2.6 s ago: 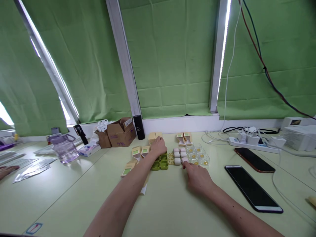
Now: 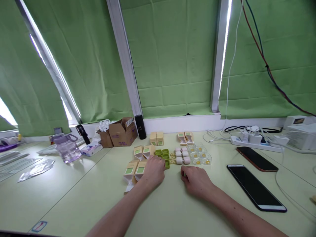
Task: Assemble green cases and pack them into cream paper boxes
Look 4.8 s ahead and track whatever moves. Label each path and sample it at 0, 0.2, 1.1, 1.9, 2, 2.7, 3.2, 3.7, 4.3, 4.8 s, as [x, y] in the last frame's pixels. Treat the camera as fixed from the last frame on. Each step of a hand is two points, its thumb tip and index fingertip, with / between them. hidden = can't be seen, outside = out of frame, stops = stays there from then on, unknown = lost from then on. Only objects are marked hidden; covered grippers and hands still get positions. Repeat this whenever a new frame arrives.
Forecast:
green case shell: [167, 164] [167, 164] [177, 164] [179, 161] stops
left hand: [162, 167]/[164, 170] [162, 166]/[164, 170] [172, 171]/[175, 175] [172, 166]/[176, 159] [173, 166]/[176, 159] [175, 163]/[174, 157] [174, 161]/[173, 161] [171, 161]/[173, 162] [173, 164]/[175, 167] [173, 165]/[175, 157]
right hand: [187, 177]/[185, 178] [187, 177]/[185, 178] [182, 170]/[179, 161] [182, 167]/[181, 157] [183, 167]/[182, 156] [183, 168]/[181, 154] [183, 166]/[179, 156] [182, 167]/[178, 156] [182, 164]/[179, 155] [182, 163]/[179, 156]

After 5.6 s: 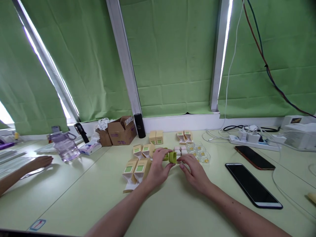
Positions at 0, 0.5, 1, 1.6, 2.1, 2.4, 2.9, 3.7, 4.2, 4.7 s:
green case shell: [172, 157] [169, 154] [169, 154] [169, 154] [172, 156] [174, 157] [174, 158] [178, 162] stops
small cream loop strap: hidden hidden hidden hidden [184, 156] [188, 155] [185, 157] [181, 162] [181, 163] hidden
left hand: [171, 163]/[173, 153] [169, 160]/[167, 150] [169, 160]/[166, 149] [170, 160]/[167, 149] [171, 163]/[170, 152] [173, 164]/[172, 153] [173, 165]/[173, 153] [178, 168]/[179, 156] [178, 170]/[179, 157] [180, 170]/[180, 158]
right hand: [181, 164]/[177, 162] [180, 175]/[174, 168] [176, 166]/[173, 166] [182, 172]/[176, 176] [186, 153]/[185, 159] [188, 152]/[188, 158] [183, 158]/[184, 157] [184, 163]/[179, 162] [184, 163]/[181, 164] [183, 163]/[181, 166]

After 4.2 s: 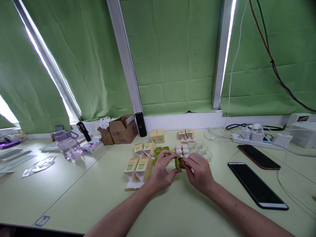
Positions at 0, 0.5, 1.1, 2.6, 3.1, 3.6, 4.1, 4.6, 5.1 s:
green case shell: [179, 163] [179, 164] [179, 163] [183, 156] [181, 158] stops
small cream loop strap: [182, 162] hidden hidden [179, 156] [177, 157] stops
left hand: [179, 169]/[180, 157] [180, 170]/[181, 157] [180, 168]/[180, 155] [182, 155]/[180, 157] [181, 157]/[179, 160] stops
right hand: [185, 162]/[182, 163] [184, 163]/[182, 165] [184, 163]/[180, 162] [187, 160]/[183, 150] [187, 162]/[181, 152] stops

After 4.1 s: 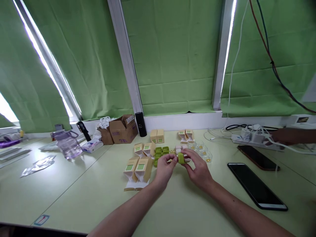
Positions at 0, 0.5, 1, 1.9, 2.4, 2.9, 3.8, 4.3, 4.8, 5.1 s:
left hand: [180, 157]/[178, 161] [180, 158]/[179, 160] [179, 158]/[179, 161] [179, 157]/[178, 161] [179, 157]/[177, 161] [178, 156]/[176, 159] [178, 164]/[178, 151] stops

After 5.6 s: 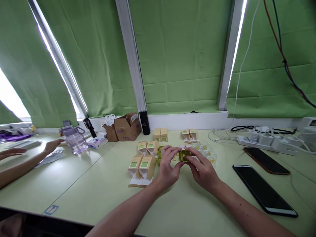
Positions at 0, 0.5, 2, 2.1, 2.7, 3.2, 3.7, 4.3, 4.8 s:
green case shell: [185, 155] [185, 155] [186, 158] [186, 159] [179, 151] stops
small cream loop strap: [176, 157] [176, 157] [184, 158] [184, 158] [174, 153] hidden hidden hidden hidden
white rounded case insert: hidden hidden hidden hidden [191, 158] [190, 157] [190, 158] [190, 152] [190, 153]
left hand: [182, 161]/[183, 151] [182, 161]/[182, 151] [183, 163]/[186, 152] [184, 163]/[186, 151] [182, 158]/[177, 148] stops
right hand: [190, 161]/[183, 156] [190, 161]/[182, 156] [192, 152]/[189, 161] [191, 153]/[189, 161] [194, 153]/[193, 152] [194, 157]/[189, 154] [194, 159]/[191, 159] [193, 151]/[190, 152] [193, 154]/[192, 150]

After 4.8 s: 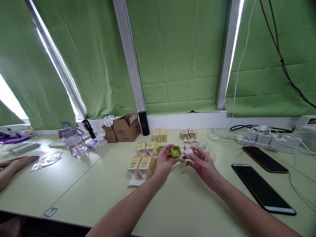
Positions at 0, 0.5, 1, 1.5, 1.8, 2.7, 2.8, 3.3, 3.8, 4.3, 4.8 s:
green case shell: [176, 151] [177, 153] [178, 154] [180, 156] [181, 157] [182, 157] [182, 157] [178, 154] stops
white rounded case insert: [189, 153] [192, 155] [188, 153] [187, 156] [187, 156] [187, 156] [187, 155] [182, 154] [184, 157] [182, 158] [181, 158]
left hand: [181, 159]/[174, 147] [181, 160]/[177, 149] [181, 161]/[179, 149] [182, 164]/[181, 150] [182, 164]/[182, 151] [185, 165]/[184, 152] [186, 164]/[184, 151] [180, 155]/[181, 150] [182, 157]/[185, 149] [183, 157]/[182, 147] [181, 156]/[182, 151]
right hand: [191, 154]/[190, 150] [189, 156]/[189, 151] [188, 154]/[187, 150] [186, 155]/[184, 155] [186, 155]/[184, 156] [185, 155]/[184, 156] [185, 155]/[184, 158] [186, 160]/[185, 151] [187, 161]/[181, 152] stops

